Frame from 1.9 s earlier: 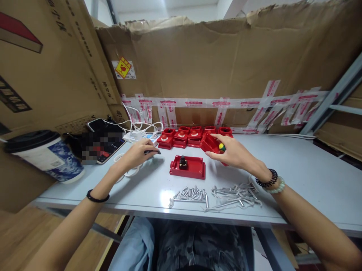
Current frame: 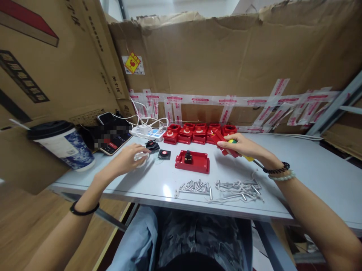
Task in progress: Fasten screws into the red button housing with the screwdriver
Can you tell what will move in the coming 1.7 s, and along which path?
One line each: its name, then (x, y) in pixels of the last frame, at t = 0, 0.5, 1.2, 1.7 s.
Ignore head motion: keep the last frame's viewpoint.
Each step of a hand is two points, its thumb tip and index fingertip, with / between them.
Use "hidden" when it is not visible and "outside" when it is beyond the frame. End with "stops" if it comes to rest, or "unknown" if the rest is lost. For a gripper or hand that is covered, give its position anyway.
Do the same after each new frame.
white plastic ring: (139, 162) (139, 162) (149, 165) (156, 162)
left hand: (149, 157)/(151, 154) (163, 149)/(166, 149) (156, 168)/(157, 165) (160, 168)/(161, 158)

